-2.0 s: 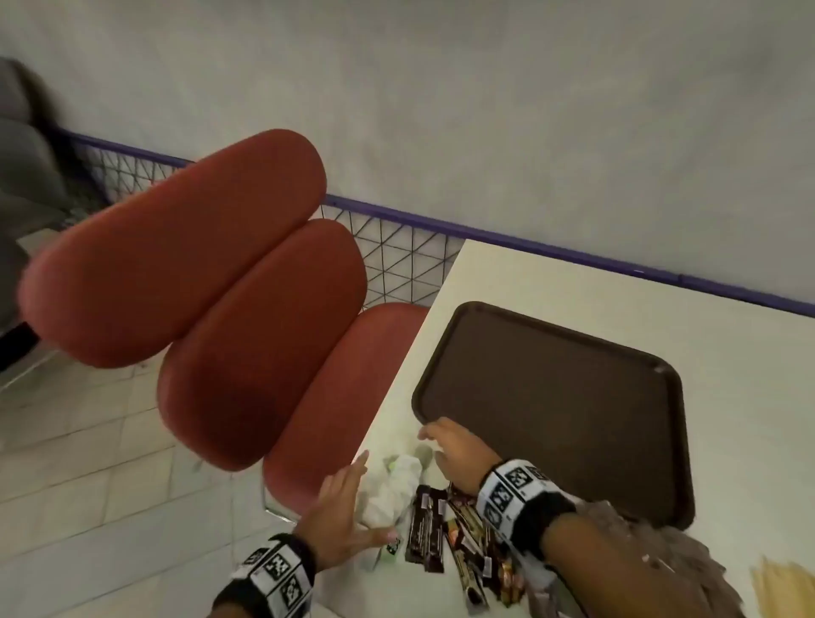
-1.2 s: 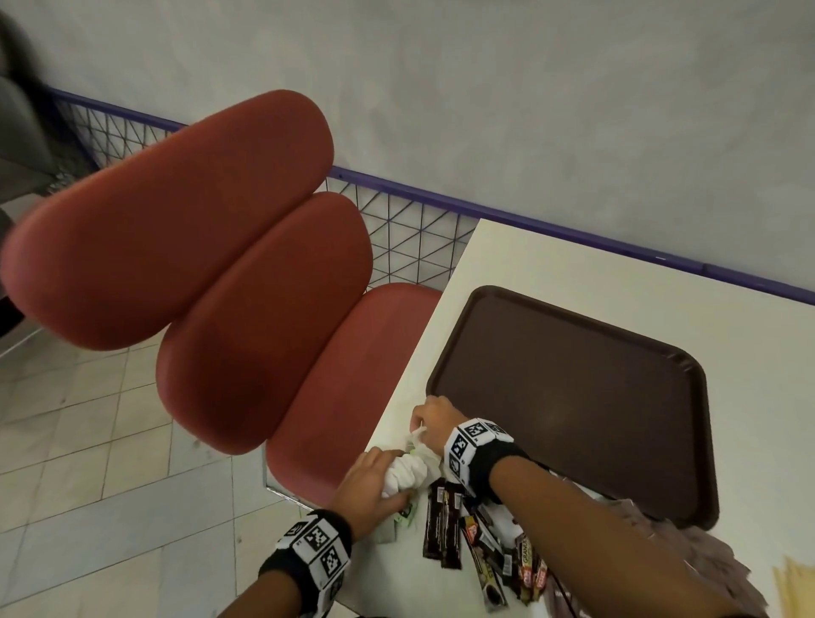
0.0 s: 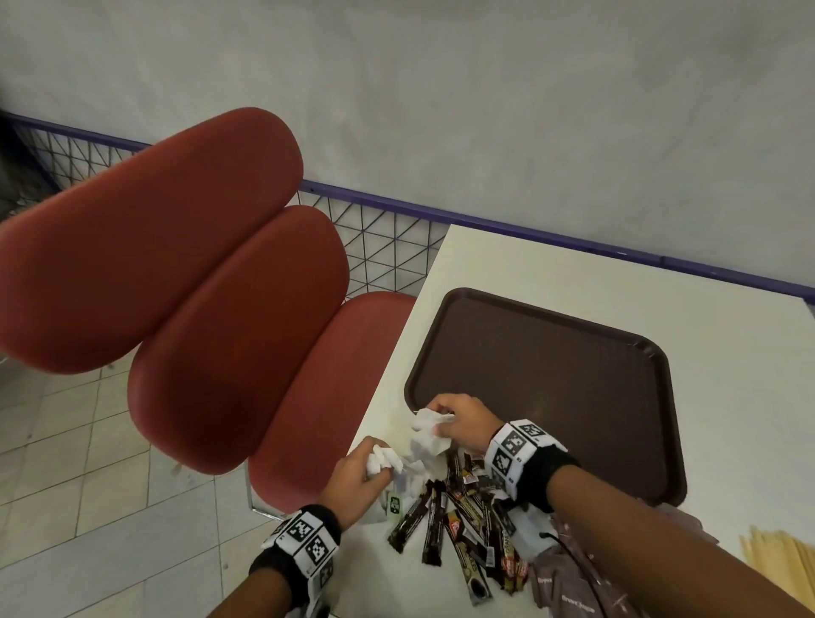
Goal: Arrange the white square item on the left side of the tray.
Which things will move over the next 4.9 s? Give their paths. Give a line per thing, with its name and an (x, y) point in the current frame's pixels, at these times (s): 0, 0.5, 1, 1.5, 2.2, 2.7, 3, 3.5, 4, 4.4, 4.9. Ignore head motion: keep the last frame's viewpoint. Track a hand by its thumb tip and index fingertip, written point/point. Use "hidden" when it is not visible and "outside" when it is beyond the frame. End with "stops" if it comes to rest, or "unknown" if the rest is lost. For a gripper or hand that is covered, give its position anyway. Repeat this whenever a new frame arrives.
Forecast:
bunch of white tea bags: (405, 459) (413, 436) (427, 419) (431, 414) (420, 403) (423, 397) (421, 395) (407, 365) (394, 330) stops
white square tea bag: hidden hidden hidden hidden (464, 385) (453, 390) (453, 380) (490, 330) (472, 298) (459, 299) (462, 297)
left hand: (389, 471)/(392, 459) (404, 431)/(400, 422) (426, 403)/(428, 398) (444, 427)/(431, 403) (433, 407)/(422, 394) (437, 401)/(429, 384) (434, 399)/(426, 384) (419, 365)/(409, 348) (404, 329)/(401, 317) (393, 328)/(388, 317) (396, 329)/(390, 317)
right hand: (439, 425)/(425, 417) (454, 423)/(441, 407) (451, 418)/(438, 405) (443, 404)/(448, 383) (467, 377)/(468, 366) (454, 390)/(454, 373) (458, 391)/(453, 366) (496, 348)/(485, 325) (485, 304)/(473, 289) (474, 305)/(462, 292) (474, 302)/(465, 285)

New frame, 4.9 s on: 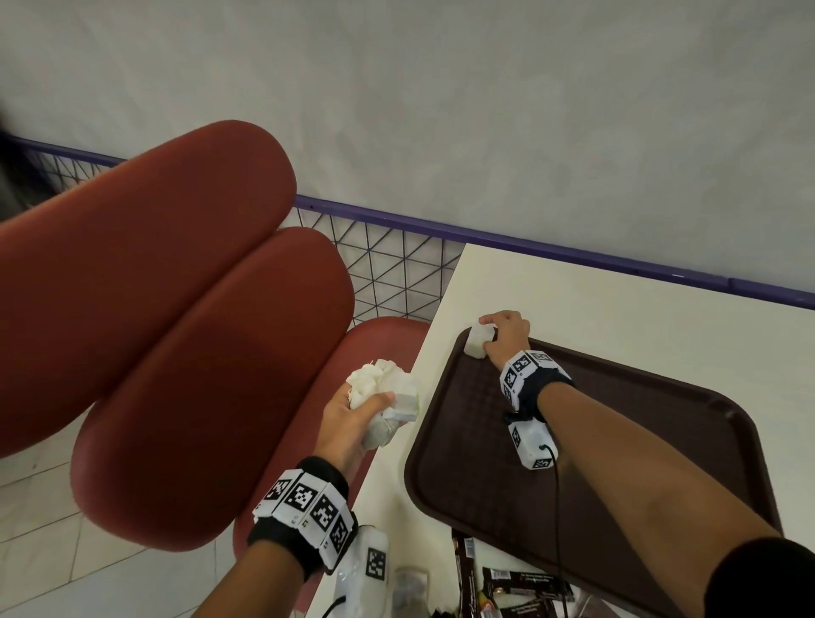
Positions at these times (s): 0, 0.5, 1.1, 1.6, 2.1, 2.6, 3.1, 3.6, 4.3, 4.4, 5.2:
white square tea bag: hidden hidden (467, 381) (485, 355) (472, 346) (472, 349) (473, 345) (473, 345) hidden hidden hidden
white square tea bag: hidden hidden hidden hidden hidden hidden (417, 391) (428, 397) (472, 352) stops
left hand: (391, 396)/(386, 376) (409, 399)/(398, 378) (402, 402)/(391, 380) (398, 387)/(391, 366) (390, 378)/(385, 359) (392, 373)/(388, 357) (402, 384)/(401, 368) (410, 389)/(406, 370) (379, 387)/(378, 371) (377, 386)/(376, 370) (381, 385)/(385, 374)
right hand: (495, 345)/(482, 323) (422, 384)/(434, 387) (476, 372)/(484, 374) (494, 348)/(498, 344) (489, 344)/(487, 338) (486, 349)/(497, 331) (435, 368)/(440, 366) (439, 393)/(449, 388) (491, 359)/(481, 352) (483, 362)/(473, 355) (476, 357)/(478, 346)

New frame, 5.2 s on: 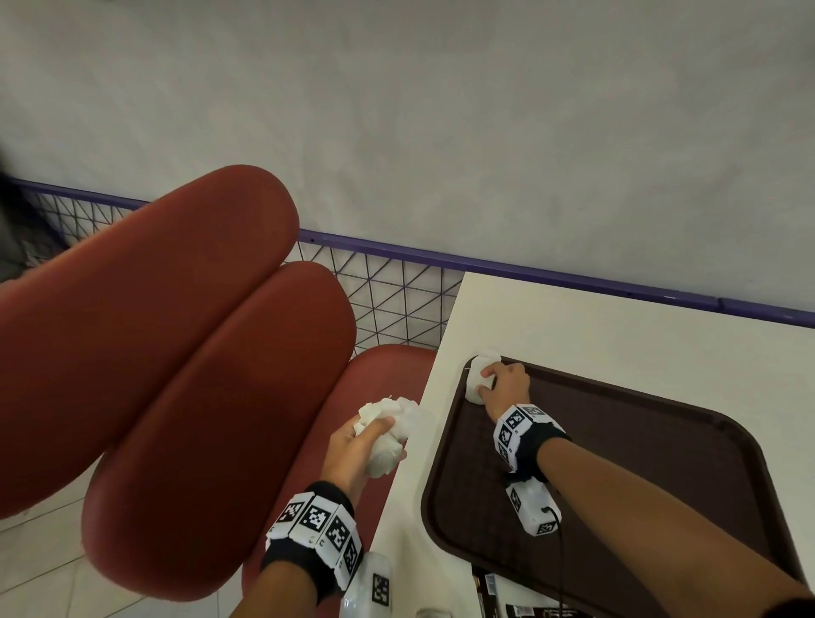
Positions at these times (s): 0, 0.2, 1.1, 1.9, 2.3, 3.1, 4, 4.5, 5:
bunch of white tea bags: (387, 431) (391, 431) (403, 456) (379, 459) (389, 450) (402, 461) (380, 467) (388, 459) (408, 459)
white square tea bag: hidden hidden (488, 405) (473, 397) (474, 397) (479, 408) hidden hidden hidden
white square tea bag: hidden hidden hidden hidden hidden (421, 447) (472, 409) (471, 410) (479, 404)
left hand: (395, 421)/(398, 410) (401, 422)/(401, 412) (416, 446)/(403, 432) (388, 446)/(384, 445) (395, 434)/(392, 437) (412, 447)/(409, 450) (398, 447)/(392, 443) (404, 442)/(398, 438) (420, 449)/(414, 444)
right hand: (483, 387)/(485, 375) (459, 382)/(459, 377) (495, 406)/(496, 404) (480, 395)/(479, 393) (481, 396)/(494, 383) (456, 474)/(424, 463) (480, 417)/(474, 406) (480, 423)/(477, 407) (433, 449)/(427, 445)

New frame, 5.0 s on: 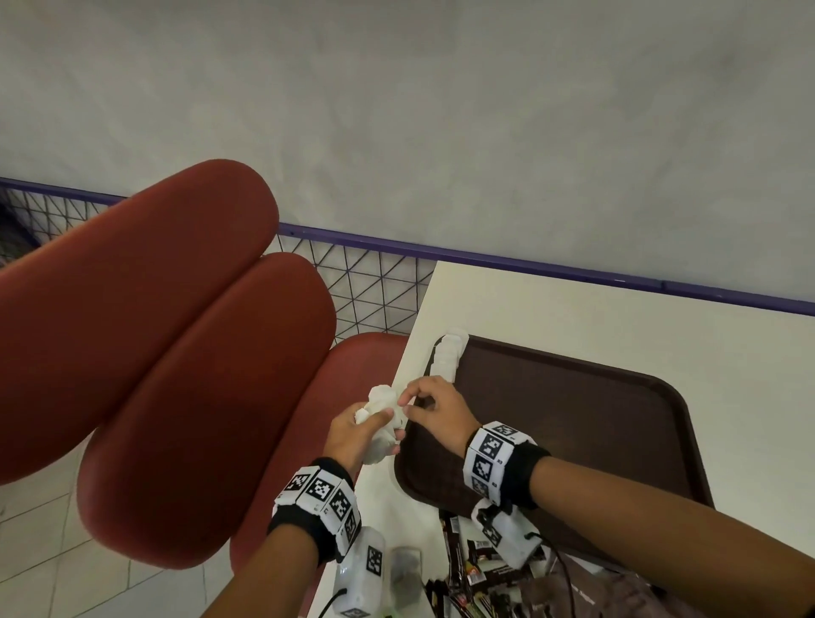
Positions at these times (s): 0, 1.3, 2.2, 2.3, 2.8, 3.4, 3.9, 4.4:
bunch of white tea bags: (382, 419) (342, 449) (390, 435) (396, 436) (393, 439) (362, 459) (369, 449) (399, 446)
white square tea bag: hidden hidden hidden hidden (409, 418) (434, 407) (433, 406) hidden
left hand: (392, 410)/(387, 407) (348, 434)/(343, 427) (398, 418)/(390, 396) (407, 418)/(400, 398) (406, 422)/(401, 417) (376, 420)/(358, 426) (380, 441)/(380, 432) (416, 433)/(403, 408)
right hand: (404, 410)/(398, 406) (455, 398)/(441, 390) (405, 407)/(404, 405) (407, 411)/(408, 411) (420, 424)/(413, 411) (445, 412)/(441, 398) (444, 407)/(441, 396) (398, 416)/(406, 418)

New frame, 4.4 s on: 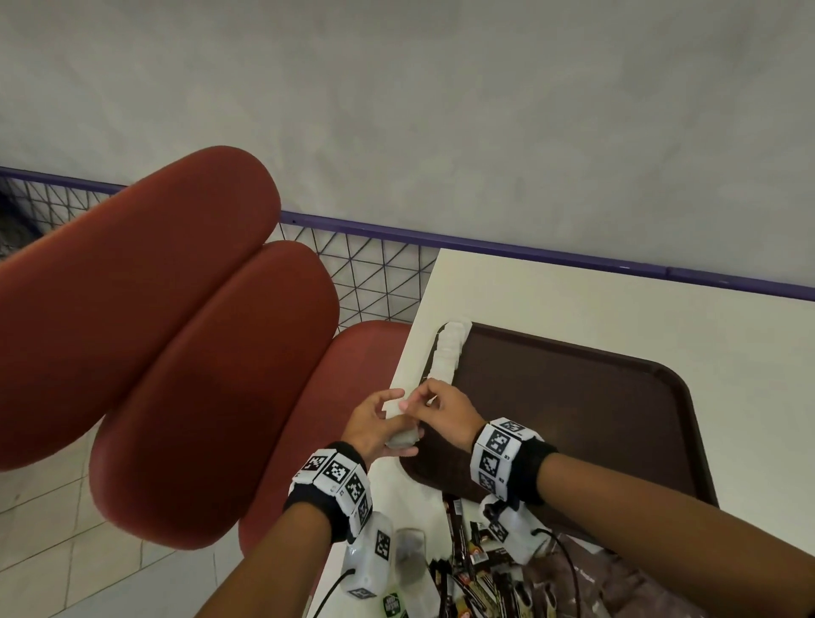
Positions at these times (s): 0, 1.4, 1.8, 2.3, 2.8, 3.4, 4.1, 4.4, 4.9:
white square tea bag: hidden (380, 417) (393, 410) (415, 400) (428, 416) stops
white square tea bag: (410, 547) (410, 547) (410, 547) (410, 547) (410, 547) (410, 547) (404, 548) (401, 558) (376, 519)
white square tea bag: hidden hidden hidden (421, 599) (421, 599) (421, 599) (424, 603) (423, 589) (423, 509)
left hand: (419, 418)/(407, 394) (376, 414)/(375, 408) (386, 413)/(388, 392) (394, 411)/(385, 395) (364, 432)/(361, 416) (372, 487)/(382, 470) (406, 573)/(410, 525) (402, 566)/(396, 547) (370, 512)/(376, 490)
right hand: (401, 402)/(410, 403) (447, 406)/(434, 393) (414, 405)/(412, 399) (435, 399)/(422, 387) (445, 418)/(437, 407) (439, 429)/(433, 405) (429, 610)/(412, 578) (425, 584)/(416, 567) (431, 498)/(423, 491)

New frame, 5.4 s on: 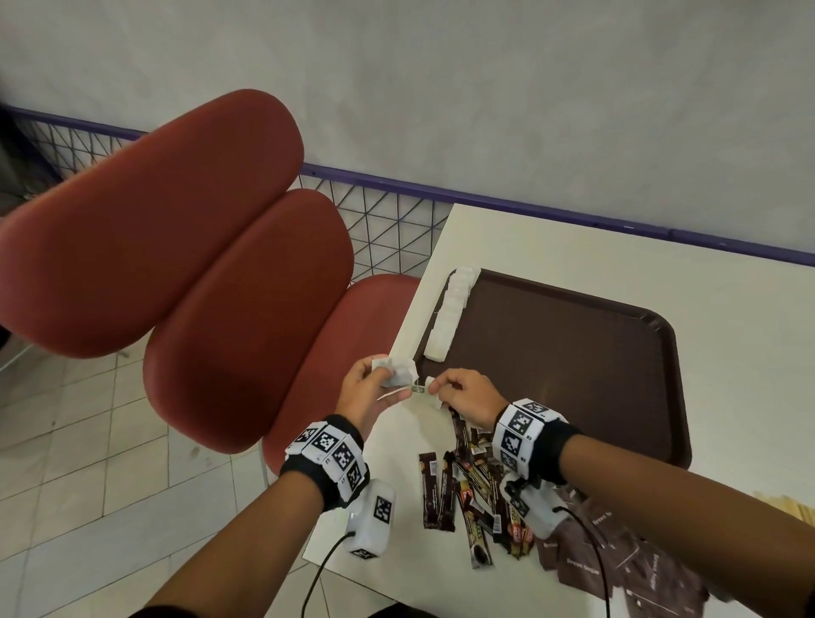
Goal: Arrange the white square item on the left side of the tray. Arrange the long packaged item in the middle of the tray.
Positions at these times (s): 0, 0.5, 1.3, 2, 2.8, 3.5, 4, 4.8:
white square tea bag: (396, 372) (417, 370) (433, 368) (437, 348) (435, 364) (434, 357) stops
white square tea bag: (432, 386) (441, 378) (447, 365) (489, 345) (464, 351) (434, 368) stops
left hand: (392, 370)/(391, 361) (412, 369)/(411, 361) (433, 366)/(433, 360) (429, 346)/(426, 341) (426, 356)/(428, 352) (409, 358)/(414, 352) (409, 367)/(415, 359) (445, 445)/(468, 419)
right hand: (436, 384)/(429, 389) (438, 372)/(438, 379) (451, 365)/(449, 366) (493, 353)/(496, 336) (478, 347)/(474, 344) (445, 372)/(438, 364) (445, 373)/(435, 366) (500, 454)/(480, 420)

